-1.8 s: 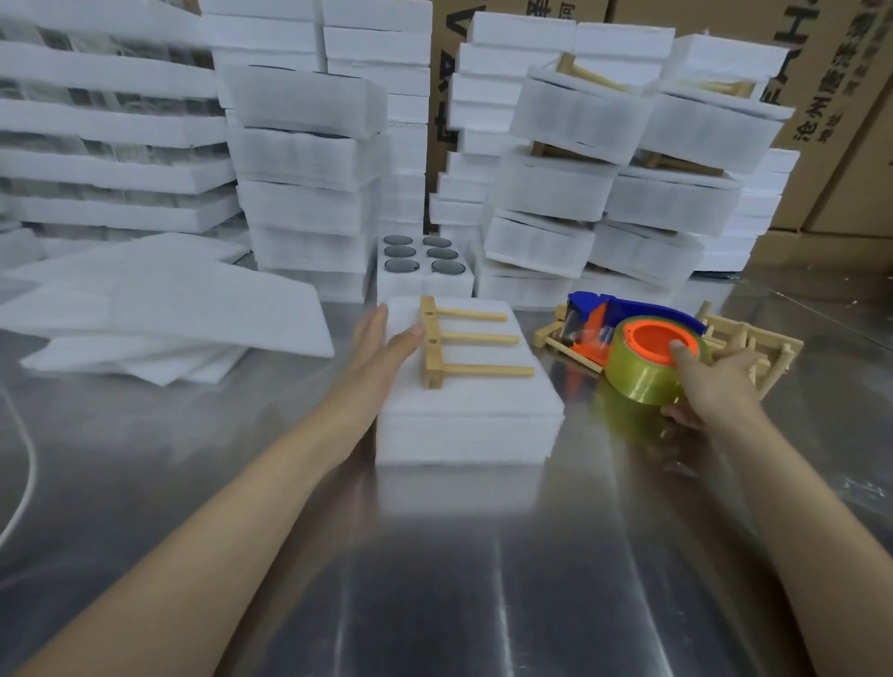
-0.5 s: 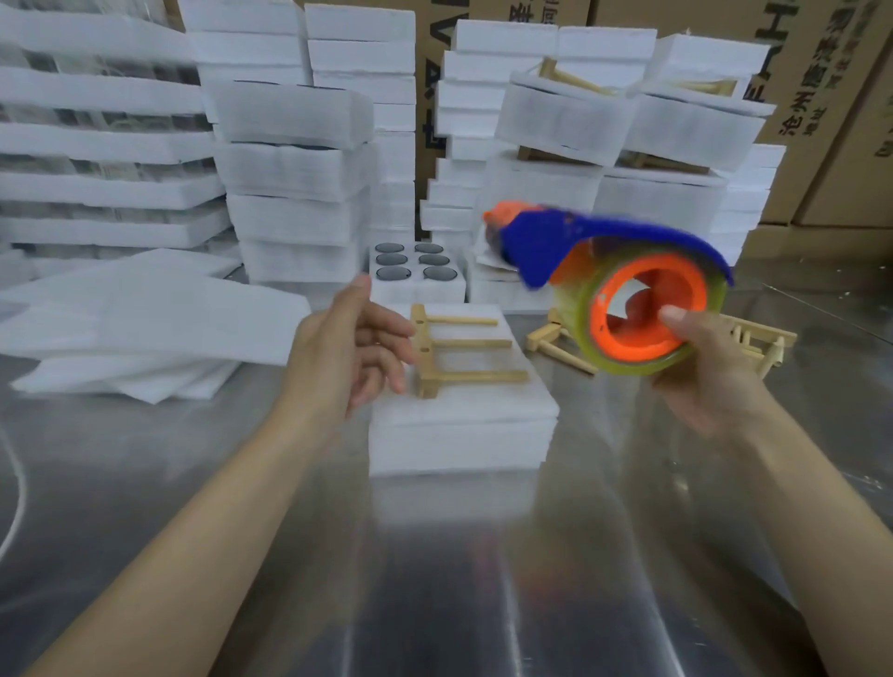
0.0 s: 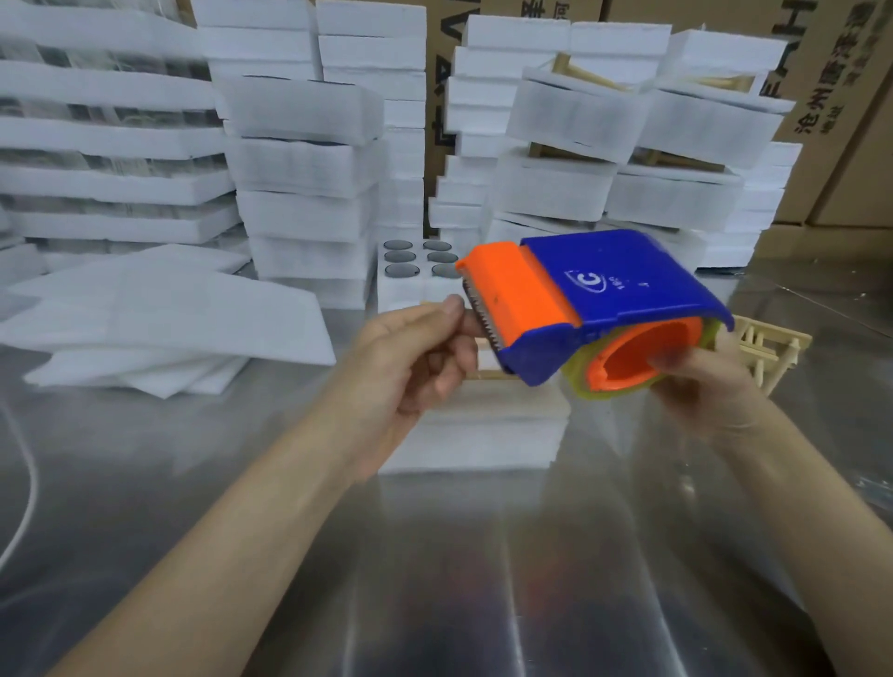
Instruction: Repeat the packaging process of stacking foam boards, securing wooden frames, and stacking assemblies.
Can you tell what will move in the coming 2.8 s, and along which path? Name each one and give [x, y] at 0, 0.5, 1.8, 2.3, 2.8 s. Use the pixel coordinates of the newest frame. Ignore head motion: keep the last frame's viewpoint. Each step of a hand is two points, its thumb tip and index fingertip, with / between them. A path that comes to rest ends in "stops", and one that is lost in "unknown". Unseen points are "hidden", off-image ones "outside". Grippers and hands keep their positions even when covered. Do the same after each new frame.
blue and orange tape dispenser: [603, 307] [631, 303] [694, 280] [649, 212] hidden
wooden frame with three pegs: [488, 366] [488, 366] [488, 366] [506, 332] hidden
left hand: [465, 305]/[485, 347] [294, 269]/[280, 291] [171, 286]/[212, 298] [531, 384]/[526, 366] unknown
right hand: [632, 360]/[626, 282] [673, 328]/[704, 264] [746, 279]/[759, 255] [718, 180]/[712, 173] unknown

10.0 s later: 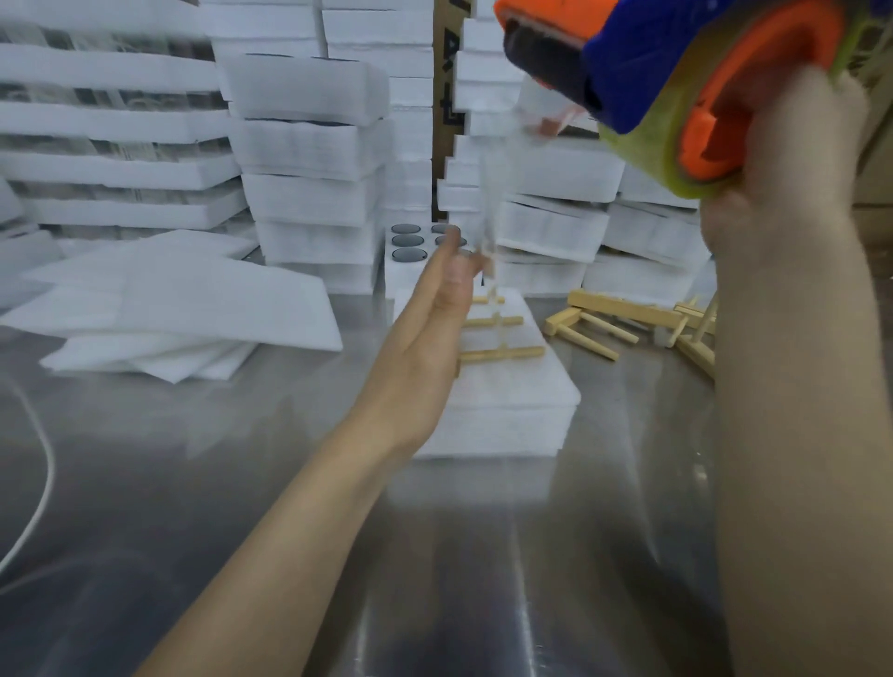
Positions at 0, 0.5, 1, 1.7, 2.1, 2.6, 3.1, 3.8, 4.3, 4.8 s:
blue and orange tape dispenser: hidden hidden [618, 257] [610, 283] [615, 280] [605, 295] [600, 306] [604, 307] [612, 298] [648, 304]

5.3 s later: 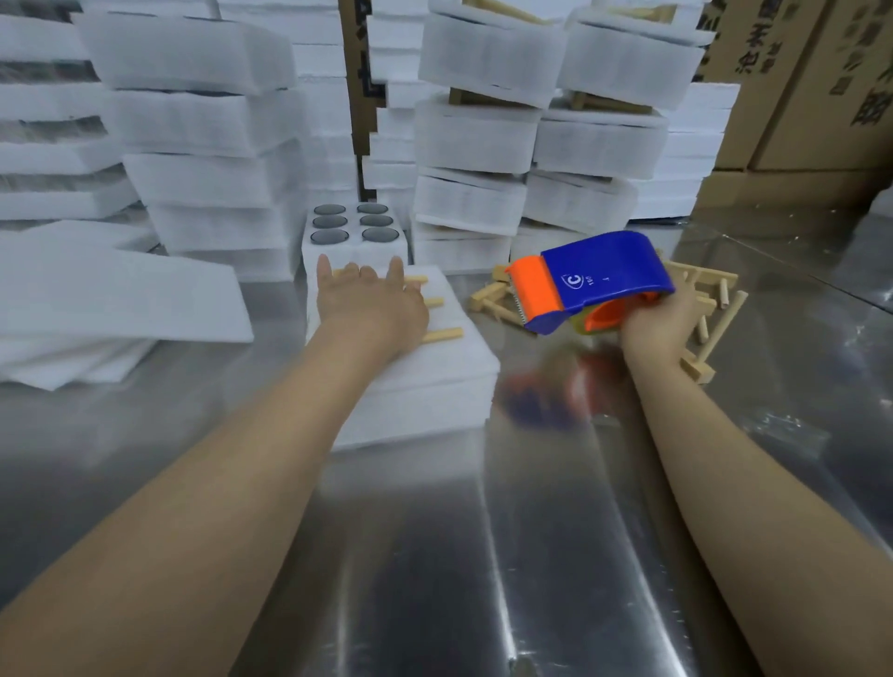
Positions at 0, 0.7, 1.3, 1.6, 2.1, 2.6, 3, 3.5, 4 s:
blue and orange tape dispenser: [590, 282] [577, 285] [573, 280] [576, 278] [609, 278] [580, 286] stops
left hand: [406, 282]/[387, 259] [479, 273]/[461, 294] [479, 298]/[480, 303] [484, 290]/[483, 292] [493, 300]/[489, 290] [470, 278]/[486, 287] [473, 274]/[485, 282] [458, 266]/[454, 245] [440, 260]/[463, 235]
right hand: [642, 281]/[634, 279] [634, 275]/[626, 260] [621, 274]/[629, 244] [621, 273]/[632, 243] [664, 284]/[687, 246] [642, 275]/[671, 268] [506, 272]/[497, 276] [475, 321]/[481, 318] [462, 329]/[450, 316]

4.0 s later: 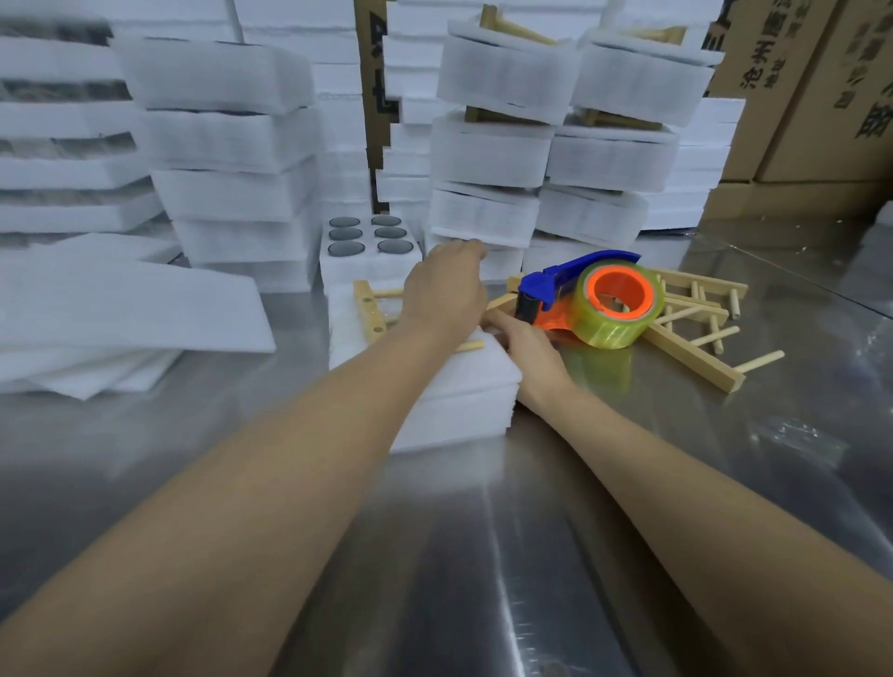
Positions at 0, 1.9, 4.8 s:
white foam box with lid: [440, 374] [417, 377] hidden
left hand: [458, 272]/[480, 247] [314, 331]/[312, 317] unknown
right hand: [479, 339]/[466, 326] [456, 304]/[449, 306] unknown

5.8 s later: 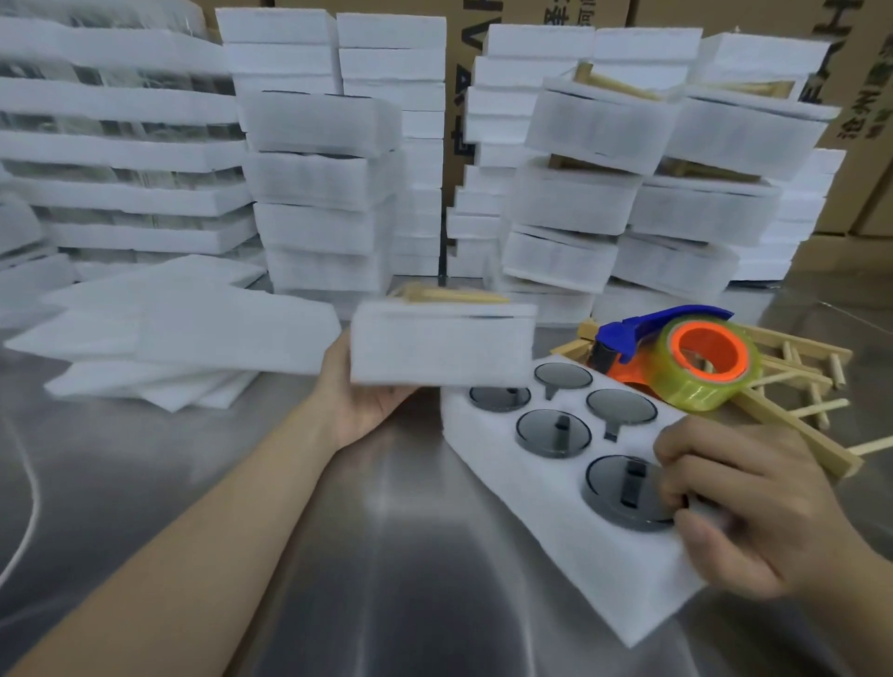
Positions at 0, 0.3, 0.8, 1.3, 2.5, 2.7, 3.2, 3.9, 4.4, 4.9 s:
white foam box with lid: [441, 341] [422, 338] [432, 326] [443, 299] [434, 283] stops
wooden frame with three pegs: [449, 295] [431, 296] [428, 296] [442, 272] [434, 263] stops
foam tray with six glass cups: [593, 468] [608, 463] [587, 460] [536, 449] [454, 372] [456, 416] stops
thin white foam sheet: [240, 328] [240, 328] [240, 328] [240, 328] [240, 328] [205, 304] [319, 338] [432, 324] [455, 347] [457, 350]
left hand: [375, 323]/[404, 324] [320, 296]/[338, 286] [429, 382]/[448, 326] [443, 315]/[456, 273] [335, 352]/[313, 322] [317, 350]/[322, 327] [288, 362]/[321, 344] [389, 352]/[394, 324] [415, 370]/[405, 327] [429, 415]/[391, 338]
right hand: [676, 476]/[674, 500] [703, 444]/[688, 488] [678, 446]/[670, 492] [575, 471]/[588, 510] [530, 402]/[511, 367] [569, 381]/[551, 349] [536, 392]/[510, 374] [515, 384]/[508, 352] [514, 389]/[529, 355] [515, 403]/[519, 365]

